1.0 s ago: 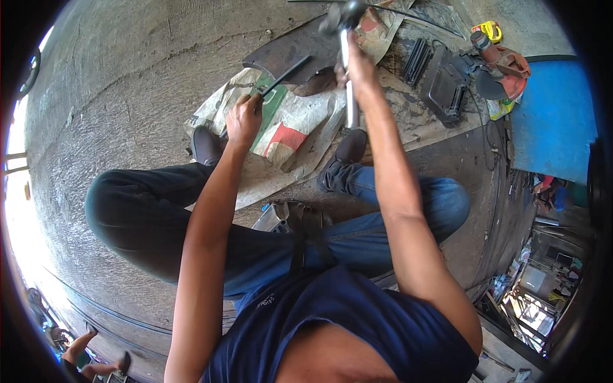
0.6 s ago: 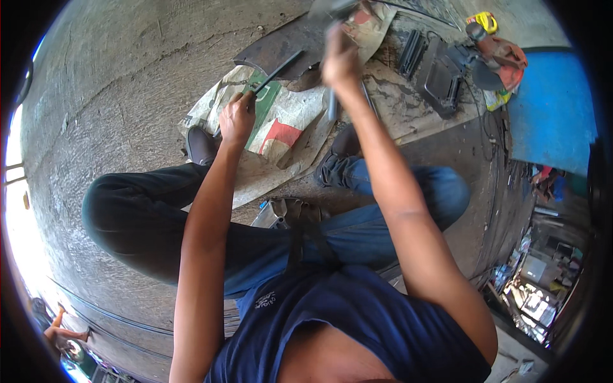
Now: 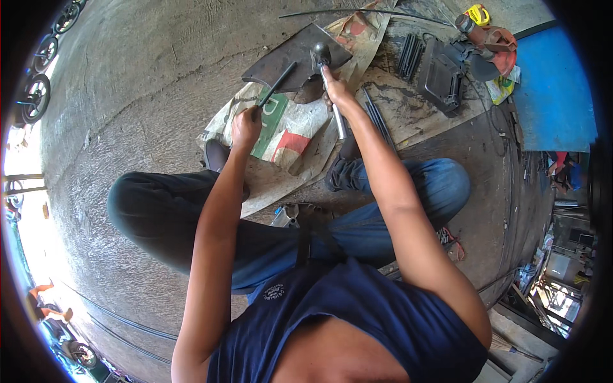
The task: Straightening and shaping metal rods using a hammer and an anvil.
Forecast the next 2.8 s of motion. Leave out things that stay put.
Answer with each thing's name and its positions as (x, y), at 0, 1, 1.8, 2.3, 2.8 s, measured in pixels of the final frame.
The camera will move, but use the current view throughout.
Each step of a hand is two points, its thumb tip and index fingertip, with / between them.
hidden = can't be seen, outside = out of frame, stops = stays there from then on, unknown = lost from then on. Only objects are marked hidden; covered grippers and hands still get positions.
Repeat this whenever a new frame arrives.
short dark metal rod: (273, 89) (276, 74) (286, 80) (266, 109) (272, 88)
ball-peen hammer with metal handle: (329, 84) (321, 137) (331, 135) (324, 137) (323, 136)
left hand: (260, 109)/(257, 106) (292, 71)/(292, 65) (277, 95)/(268, 91) (273, 95)/(271, 101) (269, 93)/(263, 97)
right hand: (323, 67)/(324, 86) (315, 129)/(315, 135) (319, 128)/(319, 131) stops

